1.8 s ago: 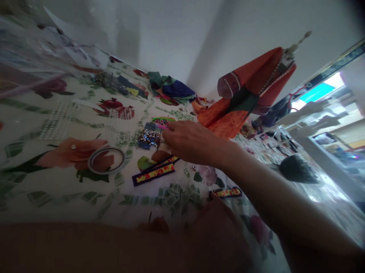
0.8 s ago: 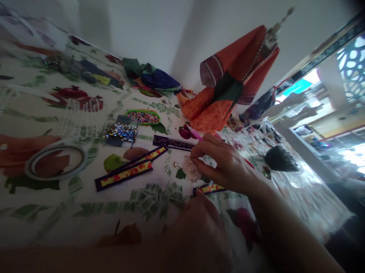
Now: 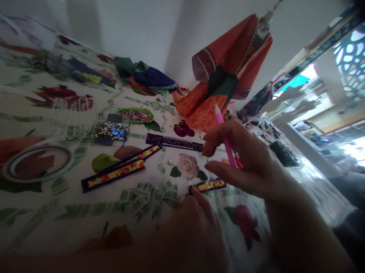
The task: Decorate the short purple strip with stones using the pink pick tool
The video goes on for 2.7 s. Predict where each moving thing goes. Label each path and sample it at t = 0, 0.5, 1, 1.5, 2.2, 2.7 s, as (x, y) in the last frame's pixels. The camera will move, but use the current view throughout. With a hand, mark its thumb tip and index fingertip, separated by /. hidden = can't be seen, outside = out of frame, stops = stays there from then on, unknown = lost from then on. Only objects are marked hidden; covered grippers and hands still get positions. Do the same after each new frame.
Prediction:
pink pick tool: (226, 139) (238, 159) (217, 166) (211, 164) stops
right hand: (206, 169)/(208, 148) (225, 163)/(205, 152) (201, 169)/(197, 169) (198, 167)/(193, 170) stops

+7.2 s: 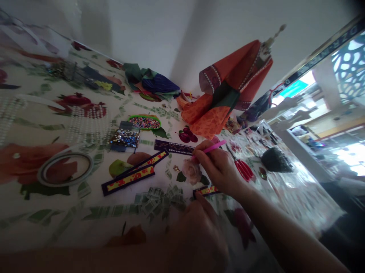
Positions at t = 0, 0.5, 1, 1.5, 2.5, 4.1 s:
pink pick tool: (208, 149) (235, 163) (237, 176) (239, 188) (232, 188) (248, 195)
right hand: (196, 152)/(195, 162) (222, 162)/(214, 171) (226, 175)/(220, 180) (220, 188)/(216, 189) (216, 190)/(211, 190) (227, 194)/(222, 195)

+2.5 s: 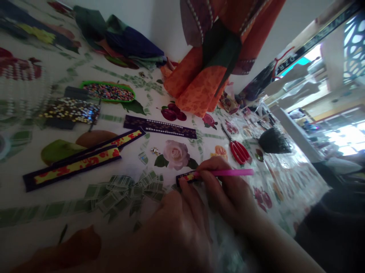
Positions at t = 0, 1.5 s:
pink pick tool: (222, 173) (243, 181)
left hand: (197, 231)/(206, 200) (197, 217)/(194, 193)
right hand: (203, 175)/(197, 176) (216, 181)/(209, 182)

